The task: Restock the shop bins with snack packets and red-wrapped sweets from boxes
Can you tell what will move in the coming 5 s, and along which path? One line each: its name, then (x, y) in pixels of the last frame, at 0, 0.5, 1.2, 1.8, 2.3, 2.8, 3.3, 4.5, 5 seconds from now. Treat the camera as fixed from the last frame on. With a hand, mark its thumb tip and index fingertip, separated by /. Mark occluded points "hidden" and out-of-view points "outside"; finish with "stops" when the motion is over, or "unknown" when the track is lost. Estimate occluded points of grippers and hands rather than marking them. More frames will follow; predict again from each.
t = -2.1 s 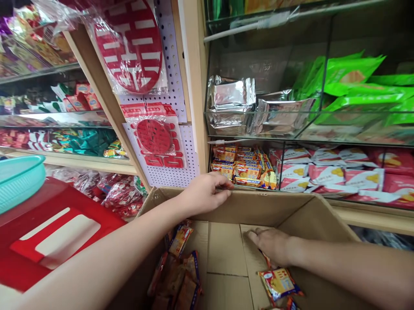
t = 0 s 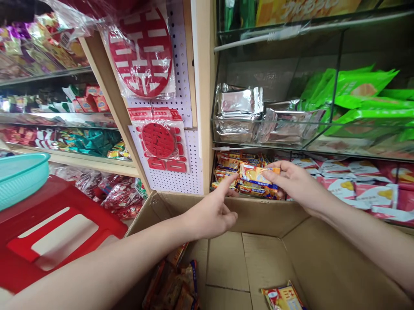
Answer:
orange and blue cracker packet: (257, 175) (241, 162) (243, 164) hidden hidden hidden hidden hidden hidden
orange and blue cracker packet: (283, 299) (283, 299) (283, 299) (283, 299) (283, 299) (273, 306) (259, 214) (232, 169) (223, 174)
left hand: (237, 218)/(236, 173) (237, 220)/(244, 189) (240, 221)/(246, 196) (241, 225)/(247, 197) (243, 226)/(250, 199) (244, 224)/(253, 195) (259, 209)/(256, 212) (247, 232)/(246, 193) (242, 240)/(244, 193)
right hand: (259, 172)/(262, 171) (233, 161)/(233, 156) (230, 164)/(235, 158) unknown

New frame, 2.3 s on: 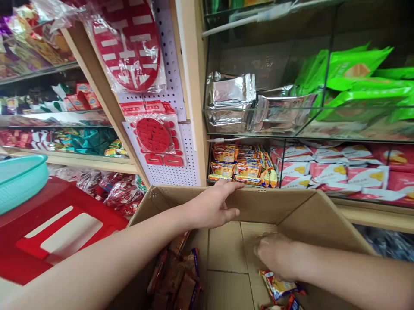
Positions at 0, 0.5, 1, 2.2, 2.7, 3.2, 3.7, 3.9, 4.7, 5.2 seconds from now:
orange and blue cracker packet: (279, 284) (268, 285) (251, 201) (228, 161) (219, 166) stops
orange and blue cracker packet: hidden hidden hidden hidden hidden hidden hidden hidden (260, 307) outside
orange and blue cracker packet: hidden hidden hidden hidden hidden hidden hidden hidden (254, 305) (243, 304)
left hand: (239, 214)/(246, 188) (239, 212)/(247, 185) (252, 197)/(250, 200) (242, 219)/(242, 183) (238, 227)/(239, 183) (239, 231)/(240, 184) (236, 228)/(241, 184) (234, 225)/(241, 183) (239, 218)/(251, 197) (240, 233)/(251, 218)
right hand: (289, 282)/(271, 271) (281, 289)/(270, 277) (253, 205)/(250, 185) (235, 166)/(233, 157) (228, 165)/(226, 163) (228, 168)/(228, 167) (236, 159)/(239, 163) (257, 243)/(264, 246) outside/(259, 291) outside/(248, 298)

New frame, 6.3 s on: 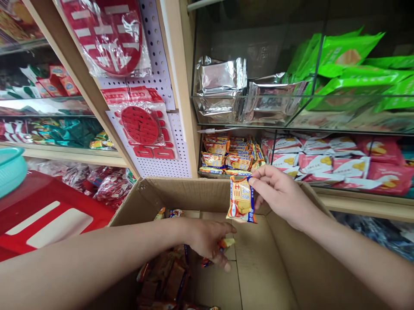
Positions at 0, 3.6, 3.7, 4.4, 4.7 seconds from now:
orange and blue cracker packet: (219, 250) (212, 245) (212, 245) (214, 264) (209, 230)
left hand: (235, 272)/(236, 233) (219, 172)/(222, 174) (218, 172)/(222, 174) (226, 179)/(228, 181) (219, 161)/(222, 164)

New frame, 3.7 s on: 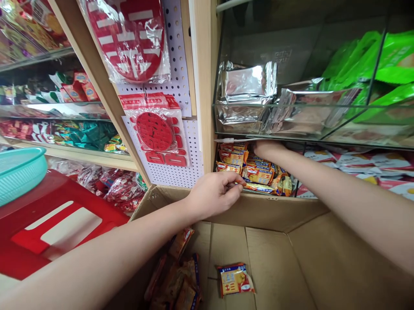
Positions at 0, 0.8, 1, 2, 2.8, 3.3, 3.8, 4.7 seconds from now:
orange and blue cracker packet: (235, 279) (228, 293) (228, 257) (247, 181) hidden hidden hidden hidden
left hand: (240, 188)/(243, 189) (250, 198)/(250, 199) (245, 178)/(245, 179) (244, 195)/(243, 159) (240, 194)/(243, 188) (238, 193)/(243, 189) (241, 196)/(244, 192) (243, 192)/(245, 190)
right hand: (248, 144)/(245, 141) (237, 306)/(222, 273) (226, 270)/(224, 253) (251, 177)/(244, 167) unknown

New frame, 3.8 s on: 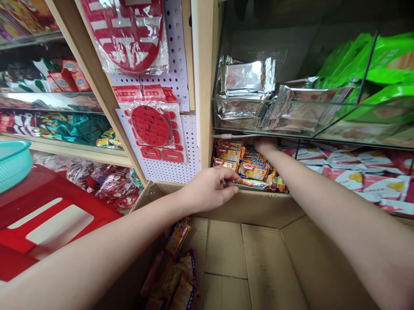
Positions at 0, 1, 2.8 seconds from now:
left hand: (238, 189)/(241, 186) (239, 186)/(241, 184) outside
right hand: (255, 139)/(256, 135) (245, 306)/(240, 293) unknown

